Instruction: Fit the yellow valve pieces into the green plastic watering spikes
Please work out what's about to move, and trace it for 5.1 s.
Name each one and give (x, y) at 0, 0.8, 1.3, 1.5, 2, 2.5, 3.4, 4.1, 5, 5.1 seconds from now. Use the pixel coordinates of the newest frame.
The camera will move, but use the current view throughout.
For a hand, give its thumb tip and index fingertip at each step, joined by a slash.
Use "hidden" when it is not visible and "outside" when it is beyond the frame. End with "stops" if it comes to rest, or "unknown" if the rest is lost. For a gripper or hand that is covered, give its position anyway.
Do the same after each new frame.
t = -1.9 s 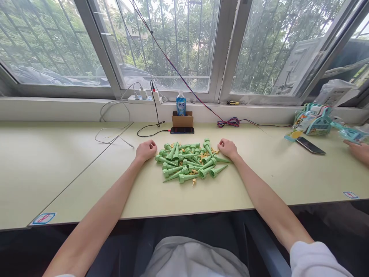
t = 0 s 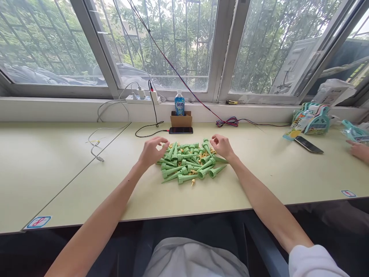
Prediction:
green plastic watering spike: hidden hidden hidden (189, 147) (179, 142) (180, 145) (184, 145) stops
left hand: (168, 144)/(169, 145) (184, 157)/(185, 158) (184, 157)/(186, 153) (184, 155)/(186, 149) (180, 149)/(177, 145) (181, 151)/(180, 147) (184, 152)/(182, 148) stops
right hand: (211, 141)/(211, 140) (194, 158)/(195, 157) (195, 152)/(194, 153) (195, 148)/(194, 150) (189, 164)/(192, 167) (193, 174)/(194, 173) (193, 173)/(194, 175) (194, 174)/(195, 177) (195, 172)/(195, 175) (197, 170)/(196, 174)

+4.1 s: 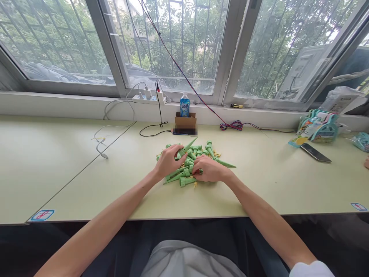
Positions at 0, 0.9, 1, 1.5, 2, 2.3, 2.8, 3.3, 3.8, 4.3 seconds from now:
yellow valve piece: hidden hidden hidden hidden (196, 175) (196, 175) (197, 174) (197, 174) (196, 170) (198, 159)
right hand: (196, 175)/(197, 179) (197, 174)/(197, 178) (199, 172)/(198, 176) (200, 173)/(199, 176) (199, 175)/(200, 177) (199, 175)/(201, 177) (202, 174)/(204, 179) (203, 175)/(202, 178) (200, 170)/(198, 173) (200, 161)/(199, 163)

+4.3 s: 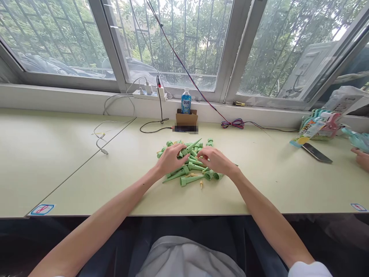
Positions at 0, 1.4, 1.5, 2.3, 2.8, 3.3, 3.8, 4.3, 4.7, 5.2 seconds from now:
yellow valve piece: (198, 157) (193, 154) (193, 154) (193, 153) (195, 151) (194, 151) (194, 151) (193, 152) (195, 150) (196, 148)
left hand: (189, 155)/(188, 151) (191, 157)/(184, 154) (192, 157)/(184, 154) (191, 157)/(190, 152) (190, 155)/(192, 149) (191, 156)/(192, 149) (191, 156)/(192, 149) (191, 157)/(188, 154) (192, 157)/(190, 150) (188, 148)/(187, 160)
right hand: (200, 158)/(199, 161) (193, 155)/(193, 155) (193, 156)/(193, 155) (194, 155)/(192, 154) (195, 154)/(194, 153) (196, 152)/(193, 153) (194, 153)/(193, 150) (194, 153)/(194, 156) (195, 151)/(194, 156) (198, 149)/(196, 150)

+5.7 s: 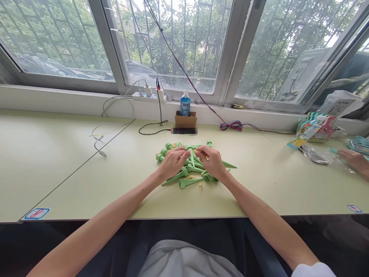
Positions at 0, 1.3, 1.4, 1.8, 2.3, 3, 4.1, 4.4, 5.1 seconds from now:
left hand: (189, 152)/(184, 163) (184, 146)/(187, 165) (184, 146)/(188, 164) (187, 149)/(183, 165) (190, 155)/(191, 157) (191, 157)/(195, 150) (190, 153)/(184, 167) (191, 155)/(181, 162) (191, 155)/(188, 155)

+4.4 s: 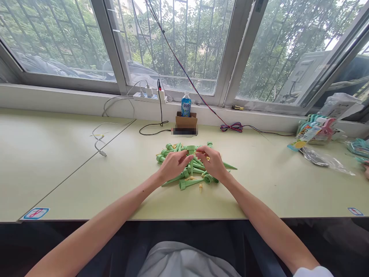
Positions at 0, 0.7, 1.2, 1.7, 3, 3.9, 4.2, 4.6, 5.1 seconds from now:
left hand: (192, 156)/(181, 163) (192, 156)/(189, 156) (185, 148)/(187, 164) (191, 154)/(187, 162) (189, 150)/(189, 167) (193, 159)/(190, 161) (192, 159)/(190, 160) (191, 157)/(191, 153) (189, 149)/(182, 168)

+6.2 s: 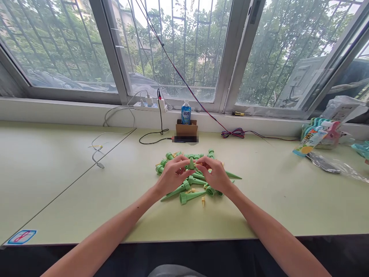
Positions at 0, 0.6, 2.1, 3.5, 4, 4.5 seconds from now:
left hand: (195, 169)/(195, 168) (189, 159)/(191, 179) (195, 169)/(189, 174) (195, 168)/(193, 166) (195, 170)/(194, 165) (193, 168)/(196, 163)

